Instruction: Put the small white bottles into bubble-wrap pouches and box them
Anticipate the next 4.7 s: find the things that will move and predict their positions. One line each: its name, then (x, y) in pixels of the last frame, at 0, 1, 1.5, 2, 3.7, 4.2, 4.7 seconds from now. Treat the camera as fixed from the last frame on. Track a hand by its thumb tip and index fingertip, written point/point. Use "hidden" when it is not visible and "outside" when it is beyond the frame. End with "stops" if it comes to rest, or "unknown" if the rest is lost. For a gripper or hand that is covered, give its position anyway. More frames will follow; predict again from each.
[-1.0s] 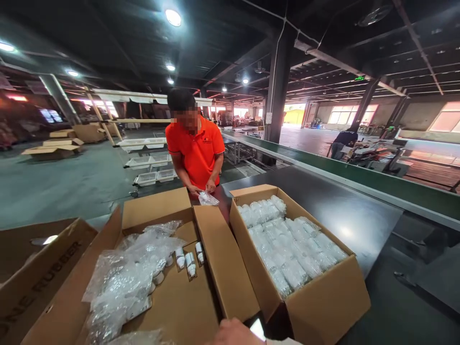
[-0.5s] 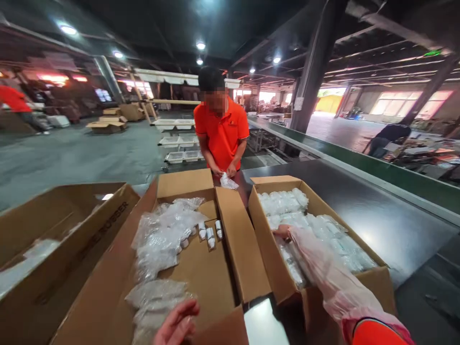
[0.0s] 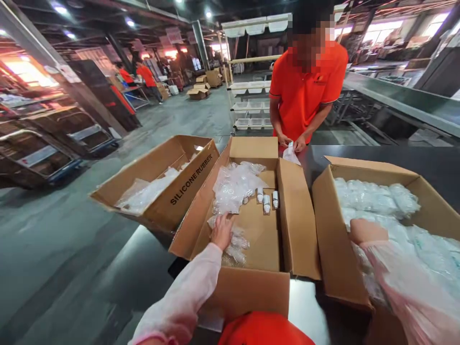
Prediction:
small white bottle: (267, 203) (267, 203) (276, 248) (272, 265) (268, 242) (280, 275) (270, 270)
bubble-wrap pouch: (234, 240) (265, 239) (284, 238) (285, 252) (265, 262) (269, 262) (286, 273)

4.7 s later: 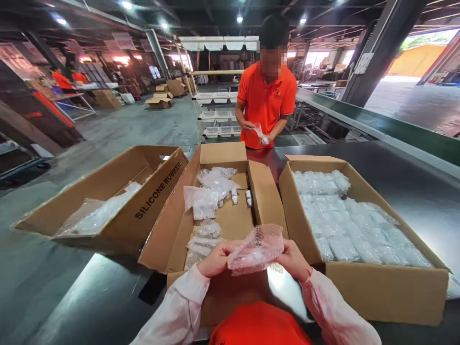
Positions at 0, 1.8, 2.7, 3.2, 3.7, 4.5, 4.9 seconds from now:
small white bottle: (234, 196) (234, 196) (234, 196) (234, 196) (234, 196) (239, 271) (245, 271)
bubble-wrap pouch: (208, 229) (207, 228) (244, 240) (255, 252) (263, 248) (257, 243) (261, 243)
left hand: (245, 263)/(244, 257) (203, 234)/(204, 227) (237, 220)/(240, 225) (238, 214)/(242, 219) unknown
right hand: (263, 255)/(264, 254) (299, 201)/(306, 202) (252, 233)/(260, 225) (259, 252)/(255, 253) (265, 255)/(259, 253) (252, 256)/(249, 258) (257, 252)/(254, 250)

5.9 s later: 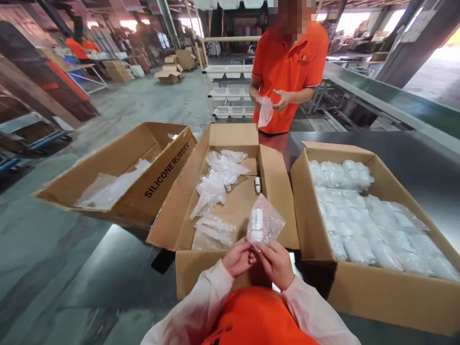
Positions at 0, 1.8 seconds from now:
right hand: (259, 251)/(253, 243) (270, 243)/(266, 219)

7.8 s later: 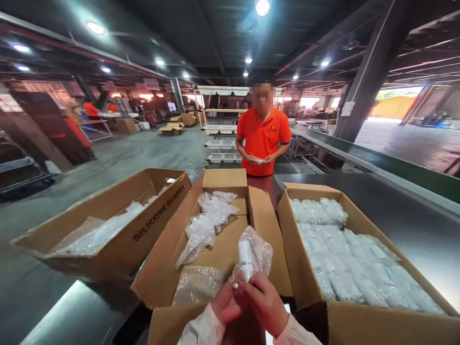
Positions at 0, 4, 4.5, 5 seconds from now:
small white bottle: (246, 261) (307, 231) hidden hidden
bubble-wrap pouch: (252, 256) (306, 229) hidden hidden
bubble-wrap pouch: (198, 285) (198, 285) (205, 277) (214, 281)
right hand: (246, 293)/(238, 286) (312, 241)/(314, 233) (335, 233)/(347, 236) (240, 282)/(238, 276)

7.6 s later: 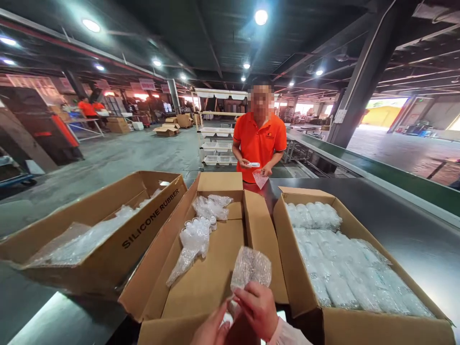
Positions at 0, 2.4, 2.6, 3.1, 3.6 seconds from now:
bubble-wrap pouch: (251, 271) (222, 306) (234, 280) (243, 277) (248, 288)
small white bottle: (229, 315) (227, 326) (240, 310) (247, 295) (246, 293)
left hand: (229, 315)/(235, 306) (207, 254)/(215, 244) (198, 259)/(200, 229) (234, 310)/(232, 302) (235, 301)/(234, 282)
right hand: (239, 296)/(234, 291) (242, 307)/(240, 305) (247, 292)/(251, 308) (252, 281)/(250, 281) (258, 282)/(255, 279)

